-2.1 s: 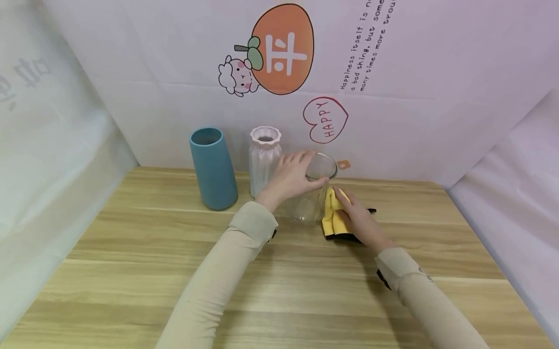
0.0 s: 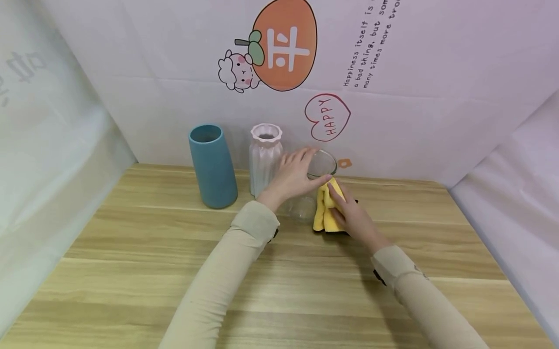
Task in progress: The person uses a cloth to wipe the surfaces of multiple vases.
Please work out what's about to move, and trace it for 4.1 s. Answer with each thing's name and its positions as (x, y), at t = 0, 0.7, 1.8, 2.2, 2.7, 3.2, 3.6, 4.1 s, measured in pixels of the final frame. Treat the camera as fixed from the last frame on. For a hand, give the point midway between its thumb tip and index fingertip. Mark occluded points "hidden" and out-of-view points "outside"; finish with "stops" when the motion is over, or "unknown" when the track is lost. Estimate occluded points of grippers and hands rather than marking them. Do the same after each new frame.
yellow cloth with black trim: (329, 208) (331, 208) (338, 219) (330, 206) (335, 215) (337, 214) (333, 205) (341, 216)
right hand: (335, 196) (340, 194) (340, 209) (340, 189) (339, 203) (342, 202) (342, 188) (342, 209)

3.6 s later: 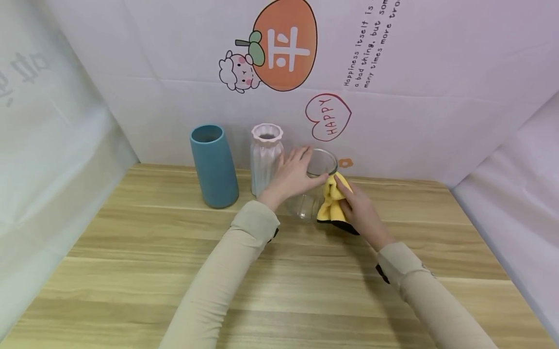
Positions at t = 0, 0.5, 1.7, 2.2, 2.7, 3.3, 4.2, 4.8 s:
yellow cloth with black trim: (334, 205) (342, 216) (335, 211) (338, 212) (328, 207) (338, 216) (334, 205) (342, 218)
right hand: (343, 188) (343, 208) (339, 198) (344, 198) (339, 187) (341, 204) (343, 186) (344, 208)

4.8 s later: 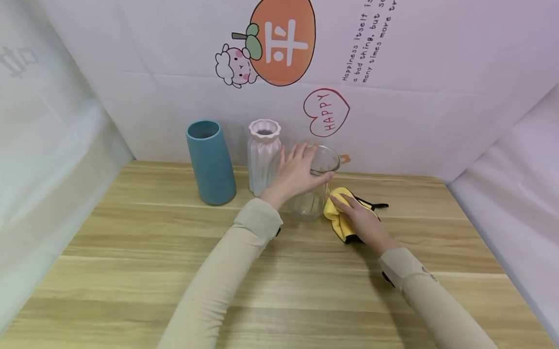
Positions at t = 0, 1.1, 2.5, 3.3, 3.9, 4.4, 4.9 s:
yellow cloth with black trim: (341, 214) (337, 214) (337, 214) (327, 203) (334, 215) (336, 209) (333, 203)
right hand: (342, 205) (340, 200) (339, 202) (336, 184) (337, 200) (342, 192) (341, 181)

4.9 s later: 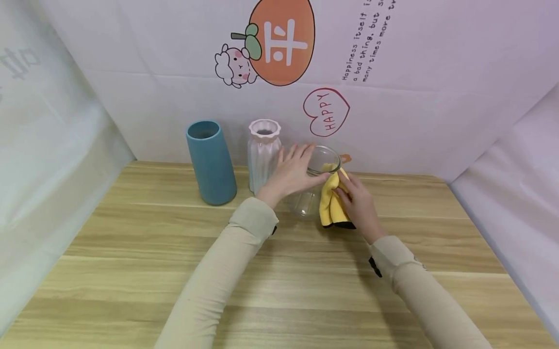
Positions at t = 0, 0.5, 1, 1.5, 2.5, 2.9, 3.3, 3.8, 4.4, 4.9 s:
yellow cloth with black trim: (333, 203) (341, 214) (334, 202) (328, 203) (332, 202) (331, 205) (337, 212) (331, 198) (335, 211) (331, 202)
right hand: (341, 180) (340, 201) (339, 187) (331, 190) (338, 190) (337, 193) (339, 204) (338, 182) (338, 202) (338, 187)

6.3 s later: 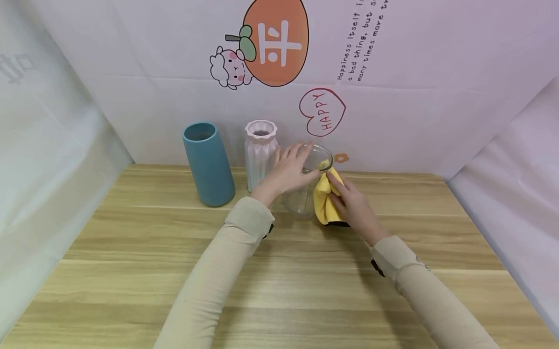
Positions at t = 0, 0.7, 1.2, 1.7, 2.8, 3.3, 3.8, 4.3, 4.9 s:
yellow cloth with black trim: (328, 200) (331, 207) (331, 205) (327, 205) (327, 202) (333, 211) (328, 197) (330, 209) (327, 198)
right hand: (333, 184) (332, 197) (334, 195) (333, 191) (337, 183) (334, 199) (339, 178) (334, 194) (340, 178)

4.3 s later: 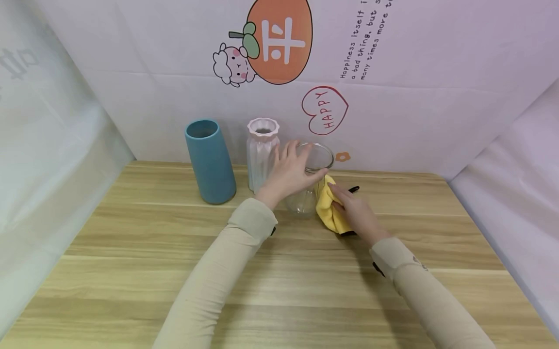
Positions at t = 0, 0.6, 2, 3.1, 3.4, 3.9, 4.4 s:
yellow cloth with black trim: (332, 207) (329, 196) (330, 201) (331, 200) stops
right hand: (336, 193) (342, 176) (339, 180) (340, 179) (340, 193) (343, 180) (340, 188)

